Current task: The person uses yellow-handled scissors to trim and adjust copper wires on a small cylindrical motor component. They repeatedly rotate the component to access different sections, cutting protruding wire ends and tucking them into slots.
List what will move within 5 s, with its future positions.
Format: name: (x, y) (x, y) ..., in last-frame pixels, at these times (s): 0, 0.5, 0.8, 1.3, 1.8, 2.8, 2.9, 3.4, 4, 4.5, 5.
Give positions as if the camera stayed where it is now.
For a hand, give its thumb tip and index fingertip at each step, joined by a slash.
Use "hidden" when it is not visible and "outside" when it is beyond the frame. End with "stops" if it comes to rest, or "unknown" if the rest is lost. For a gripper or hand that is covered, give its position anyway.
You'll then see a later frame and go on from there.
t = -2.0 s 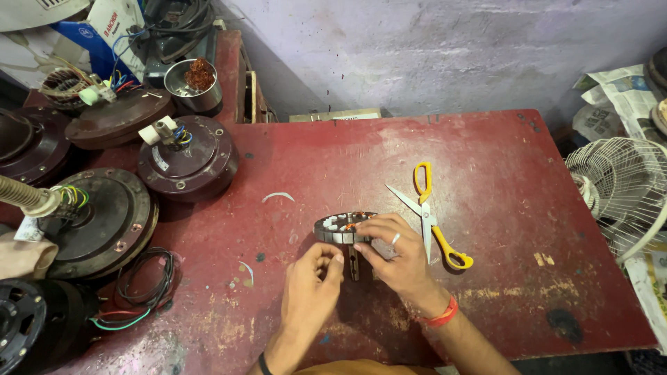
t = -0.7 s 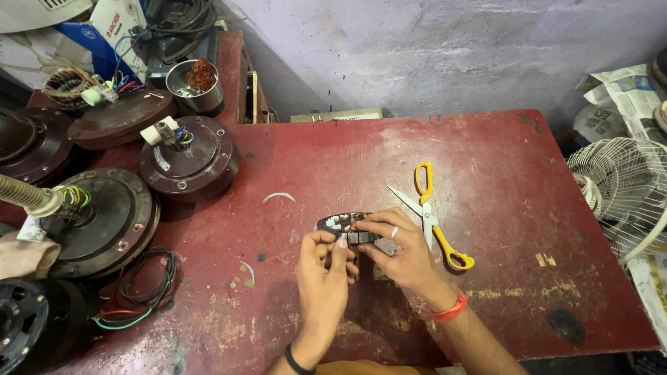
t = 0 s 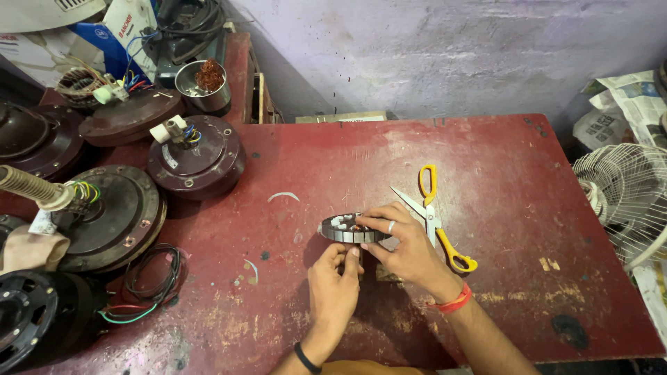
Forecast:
round motor stator with shaft and copper windings: (354, 229) (357, 229) (355, 229) (355, 229) (355, 230) (352, 229) (352, 229) (348, 231) (348, 199) (352, 192) (371, 196)
left hand: (354, 249)/(355, 256) (354, 249)/(354, 255) (352, 250)/(354, 253) (352, 254)/(352, 257) (358, 246)/(361, 244) (341, 259)/(351, 253) (339, 261)/(350, 252) (338, 288)/(346, 281) (350, 279)/(354, 275) (332, 220)/(334, 220) (345, 182)/(343, 195)
right hand: (368, 248)/(358, 220) (364, 248)/(361, 218) (364, 246)/(361, 218) (367, 245)/(369, 225) (366, 244)/(366, 222) (361, 246)/(362, 222) (361, 246)/(362, 222) (360, 244)/(358, 225) (360, 201)/(354, 187) (353, 205)/(360, 195) (384, 198)/(397, 181)

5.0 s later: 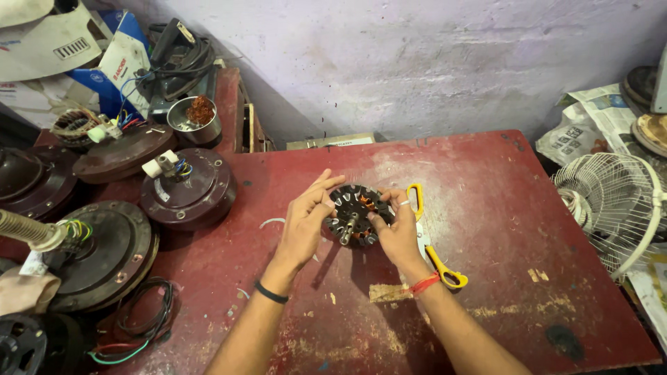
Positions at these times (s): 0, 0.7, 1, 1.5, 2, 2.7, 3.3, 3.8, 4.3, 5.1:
left hand: (327, 204)/(327, 217) (344, 188)/(346, 202) (346, 194)/(348, 192) (351, 205)/(348, 211) (351, 214)/(348, 220) (353, 216)/(348, 224) (355, 215)/(349, 224) (358, 215)/(353, 223) (351, 234)/(345, 245) (340, 269)/(336, 277)
right hand: (369, 217)/(380, 200) (359, 222)/(357, 208) (372, 221)/(369, 206) (374, 214)/(382, 194) (377, 206)/(375, 199) (377, 209)/(369, 201) (367, 220)/(365, 201) (371, 220)/(368, 205) (368, 224)/(363, 214) (361, 222)/(361, 202)

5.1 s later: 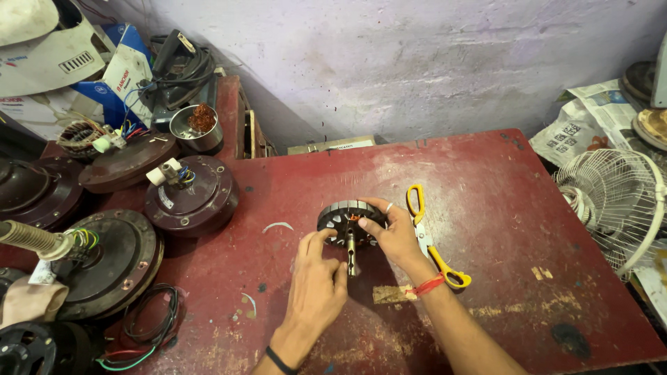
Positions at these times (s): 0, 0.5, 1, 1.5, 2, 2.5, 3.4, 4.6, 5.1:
round motor stator with shaft and copper windings: (350, 224) (349, 223) (350, 222) (348, 223) (352, 221) (347, 214) (360, 222) (372, 220) (372, 216)
left hand: (340, 269)/(336, 277) (359, 355)/(345, 360) (365, 325)/(362, 348) (310, 250)/(303, 249) (344, 212)/(345, 199) (333, 202)/(340, 195) (352, 229)/(356, 205) (366, 226)/(366, 203) (356, 233)/(377, 223)
right hand: (360, 223)/(359, 203) (360, 220)/(359, 198) (363, 217)/(362, 194) (359, 218)/(359, 203) (365, 224)/(368, 210) (338, 238)/(346, 229) (368, 243)/(369, 230) (371, 244)/(379, 236) (376, 253)/(374, 249)

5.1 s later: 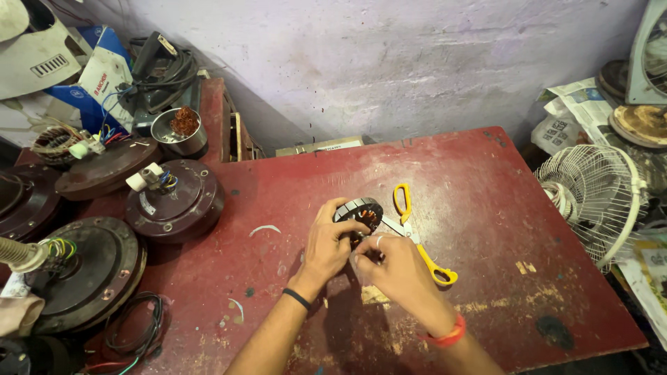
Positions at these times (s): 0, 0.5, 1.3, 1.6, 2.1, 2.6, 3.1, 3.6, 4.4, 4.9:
round motor stator with shaft and copper windings: (359, 218) (353, 226) (352, 232) (354, 233) (352, 234) (351, 234) (349, 232) (348, 241) stops
left hand: (343, 235)/(364, 225) (351, 231)/(347, 203) (360, 236)/(355, 214) (355, 232)/(353, 214) (352, 238)/(353, 215) (351, 241)/(348, 216) (347, 251)/(341, 226) (341, 235)/(339, 231) (337, 237)/(338, 229) (339, 241)/(338, 234)
right hand: (364, 255)/(361, 251) (362, 217)/(361, 217) (367, 223)/(363, 213) (367, 225)/(369, 217) (366, 229)/(364, 221) (368, 231)/(368, 221) (364, 228)/(359, 221) (360, 230)/(354, 224) stops

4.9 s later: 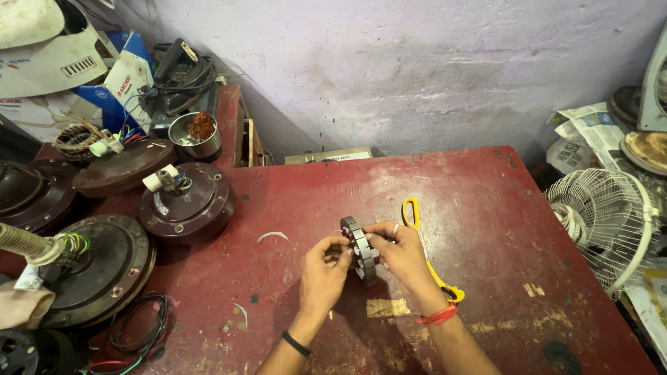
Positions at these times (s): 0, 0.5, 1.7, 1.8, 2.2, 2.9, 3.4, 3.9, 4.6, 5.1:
round motor stator with shaft and copper windings: (360, 250) (360, 245) (358, 233) (357, 228) (333, 231) (361, 231) (359, 234) (361, 234) (360, 234) (350, 230)
left hand: (349, 250)/(349, 243) (356, 249)/(352, 235) (347, 234)/(346, 221) (338, 227)/(340, 213) (328, 219)/(322, 210) (359, 237)/(356, 225) (361, 245)/(360, 234) (363, 243)/(362, 217) (360, 235)/(356, 222) (346, 224)/(337, 205)
right hand: (371, 239)/(364, 233) (378, 248)/(369, 242) (372, 259)/(369, 251) (372, 260)/(370, 251) (367, 266)/(364, 262) (377, 255)/(376, 247) (370, 248)/(370, 251) (368, 261)/(370, 263) (366, 268)/(366, 271) (334, 327)/(335, 329)

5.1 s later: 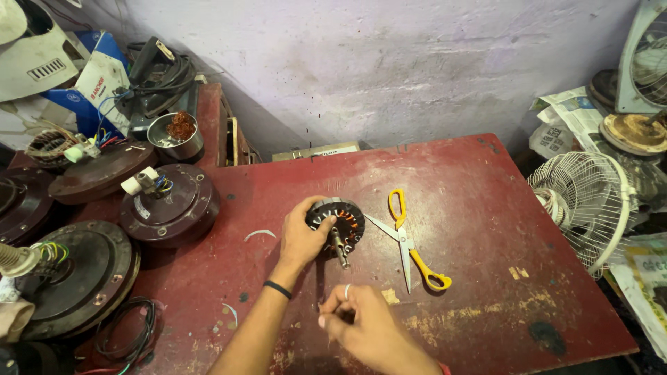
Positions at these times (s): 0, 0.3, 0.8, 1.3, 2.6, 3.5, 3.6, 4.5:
round motor stator with shaft and copper windings: (337, 224) (338, 228) (338, 226) (347, 226) (345, 255) (347, 262) (340, 255) (324, 227)
left hand: (332, 218)/(323, 200) (329, 223)/(330, 198) (328, 227)/(328, 201) (335, 235)/(337, 208) (338, 236)/(349, 225) (317, 275)/(321, 250) (314, 261)/(318, 243) (323, 256)/(322, 235)
right hand: (322, 320)/(323, 322) (322, 347)/(327, 345) (365, 220)/(365, 227) (368, 208)/(370, 219) (358, 252)/(358, 255) (369, 243)/(372, 239) (362, 242)/(366, 237) (343, 235)/(343, 234)

